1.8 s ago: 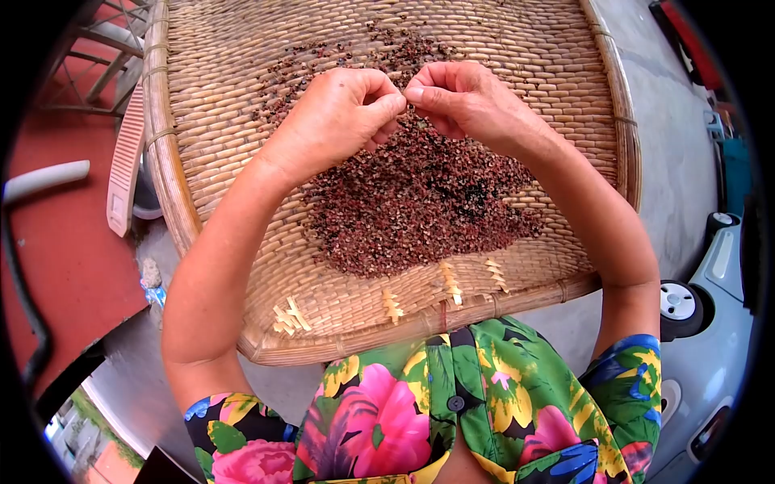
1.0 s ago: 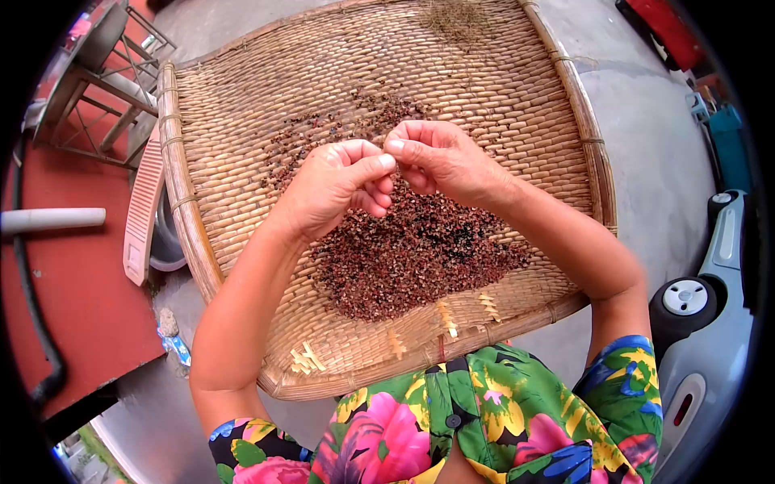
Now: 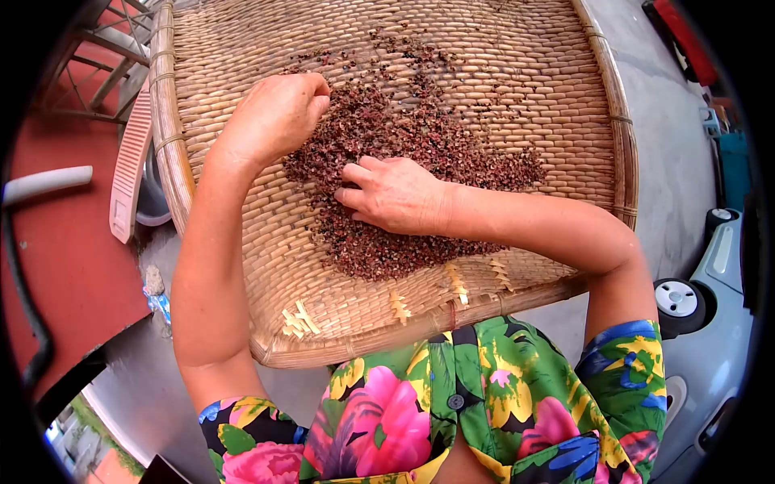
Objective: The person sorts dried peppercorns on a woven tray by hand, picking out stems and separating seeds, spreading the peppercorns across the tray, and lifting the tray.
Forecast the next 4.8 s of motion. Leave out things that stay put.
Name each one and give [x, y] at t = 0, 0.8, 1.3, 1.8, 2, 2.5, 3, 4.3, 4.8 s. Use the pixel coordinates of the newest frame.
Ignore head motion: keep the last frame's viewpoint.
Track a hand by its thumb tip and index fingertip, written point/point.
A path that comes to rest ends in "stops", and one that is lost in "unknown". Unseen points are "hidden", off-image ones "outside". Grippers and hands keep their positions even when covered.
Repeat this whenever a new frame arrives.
pile of dried red peppercorns: [406, 151] [414, 198] stops
small peppercorn sprig: hidden [382, 110] [407, 99] [406, 107] [404, 101] [410, 124] [431, 92] [431, 80] [423, 99]
left hand: [323, 94]/[319, 88] [345, 89]/[345, 81] [395, 84]/[397, 93] [401, 89]/[404, 96] [404, 86]/[407, 93] [407, 113]/[408, 114] [425, 93]/[425, 115] [418, 87]/[420, 91] [421, 102]/[413, 109]
right hand: [366, 215]/[352, 196] [385, 105]/[394, 116] [417, 98]/[424, 123] [408, 112]/[415, 124] [408, 107]/[413, 116] [420, 125]/[425, 133] [434, 83]/[428, 87] [443, 71]/[440, 100] [425, 86]/[425, 103]

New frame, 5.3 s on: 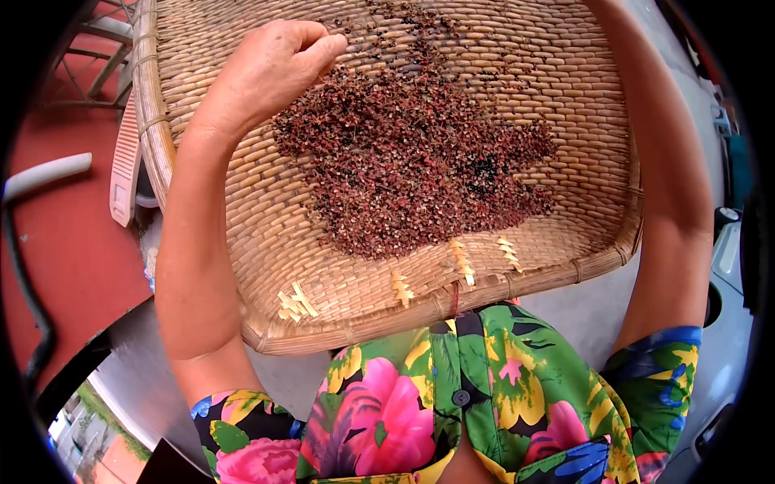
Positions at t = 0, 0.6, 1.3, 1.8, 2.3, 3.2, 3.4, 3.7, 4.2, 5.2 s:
pile of dried red peppercorns: [406, 163] [358, 183] [376, 184] [386, 196] [374, 196] [407, 158] [406, 159] [416, 180] [411, 177] [444, 155]
left hand: [329, 56]/[317, 66] [350, 77]/[345, 59] [344, 56]/[335, 50] [309, 30]/[307, 23] outside [323, 25]/[320, 38] [325, 24]/[323, 31] [334, 30]/[334, 38] [334, 30]/[332, 41] [343, 38]/[344, 40]

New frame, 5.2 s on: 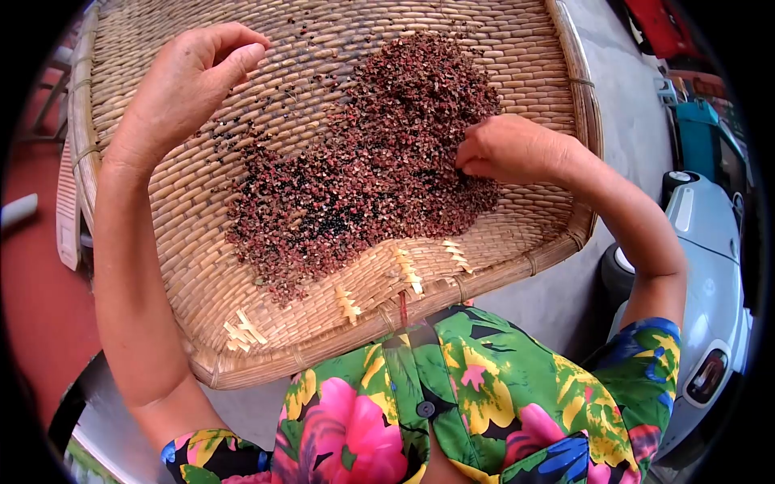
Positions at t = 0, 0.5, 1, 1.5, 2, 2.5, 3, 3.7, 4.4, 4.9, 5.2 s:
pile of dried red peppercorns: [381, 169] [381, 169] [361, 140] [355, 148] [341, 152] stops
small peppercorn sprig: hidden hidden hidden hidden hidden hidden [296, 25] [303, 27] [310, 25] [313, 21] [319, 18]
left hand: [262, 50]/[265, 52] [258, 46]/[258, 47] [243, 40]/[246, 39] [238, 39]/[243, 33] [207, 20]/[220, 13] [196, 9]/outside [297, 28]/outside [288, 20]/[299, 20] [297, 21]/[304, 27] [294, 4]/[304, 9] [289, 28]/[293, 30]
right hand: [473, 170]/[471, 165] [429, 119]/[429, 112] [382, 11]/outside [306, 38]/[289, 9] [324, 36]/[312, 18] outside [309, 21]/[302, 18] [307, 21]/[310, 15] [317, 23]/[325, 11] [327, 15]/[326, 5] [350, 2]/outside

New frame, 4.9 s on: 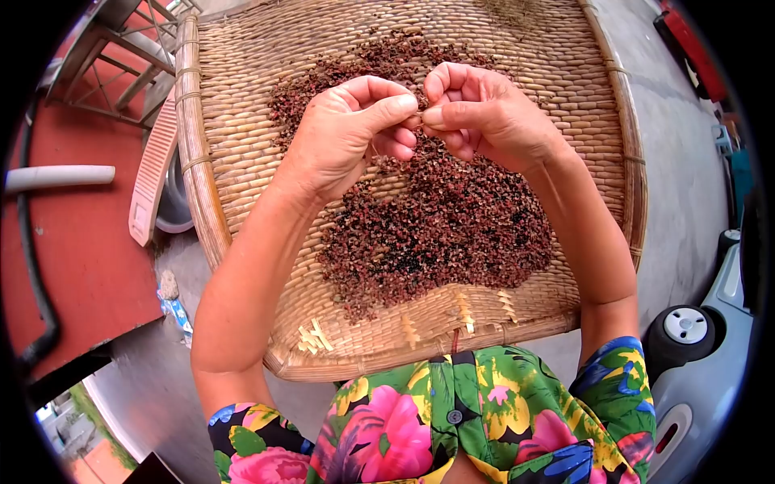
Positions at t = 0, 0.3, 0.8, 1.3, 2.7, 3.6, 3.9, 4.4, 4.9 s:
small peppercorn sprig: [420, 113] [426, 116] [464, 31] hidden hidden hidden hidden hidden hidden
left hand: [406, 95]/[412, 97] [404, 118]/[406, 118] [339, 49]/[408, 76] [310, 44]/[417, 75] [392, 90]/[398, 116] [369, 128]/[383, 114] [263, 43]/[280, 36] [280, 49]/[289, 42] [318, 65]/[327, 58]
right hand: [432, 112]/[430, 101] [450, 110]/[454, 98] [476, 29]/[461, 25] [386, 132]/[406, 128] [450, 109]/[464, 125] outside [389, 84]/[391, 79] [354, 92]/[363, 96] [369, 104]/[368, 107]

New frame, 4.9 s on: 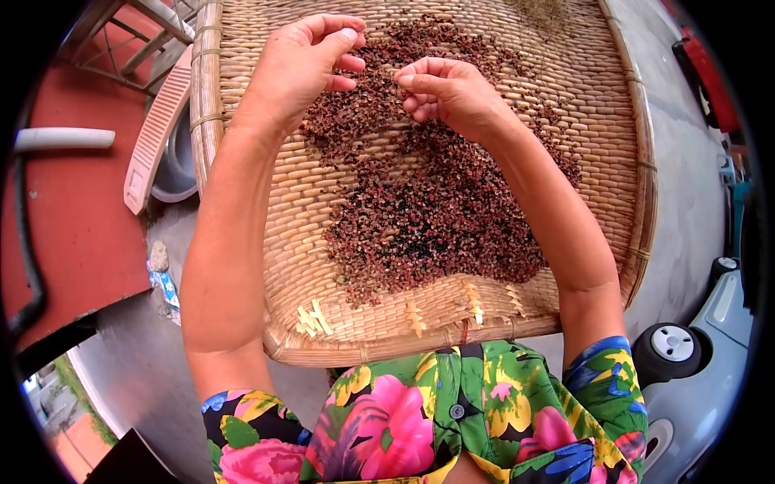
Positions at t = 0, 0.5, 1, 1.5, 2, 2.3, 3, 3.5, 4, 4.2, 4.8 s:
small peppercorn sprig: hidden hidden hidden hidden hidden hidden [419, 57] [419, 60] [449, 45] hidden hidden
left hand: [359, 29]/[366, 25] [400, 57]/[401, 62] [379, 33]/[380, 39] [378, 30]/[381, 40] [353, 14]/[363, 11] [357, 16]/[370, 13] [409, 45]/[409, 39] [409, 48]/[414, 51] [397, 44]/[406, 60] [390, 79]/[384, 79] [405, 95]/[399, 90]
right hand: [401, 78]/[398, 82] [407, 58]/[396, 66] [414, 52]/[397, 64] [411, 72]/[412, 101] outside outside [417, 59]/[426, 72] [426, 58]/[431, 73] [461, 17]/[462, 36] outside [439, 132]/[438, 124]

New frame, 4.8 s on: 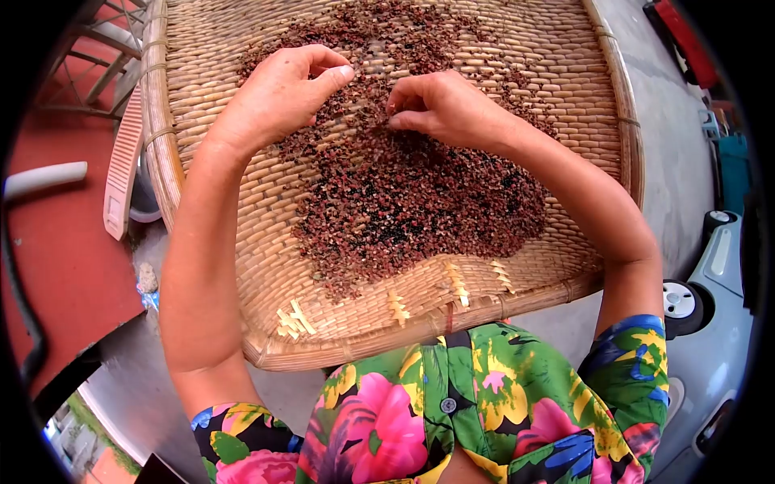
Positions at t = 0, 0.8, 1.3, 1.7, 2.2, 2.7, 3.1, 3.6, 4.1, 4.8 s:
left hand: [352, 74]/[348, 70] [388, 56]/[403, 68] [394, 61]/[401, 75] [386, 65]/[392, 78] [359, 49]/[360, 53] [348, 36]/[353, 40] [347, 39]/[349, 44] [347, 44]/[353, 44] [377, 54]/[385, 66] [383, 53]/[391, 68]
right hand: [396, 107]/[395, 100] [409, 26]/[368, 46] [412, 31]/[402, 22] [413, 45]/[414, 46] [444, 51]/[435, 28] [416, 122]/[417, 108] [409, 112]/[407, 108] [375, 71]/[374, 65] [391, 46]/[392, 61] [392, 40]/[385, 61]

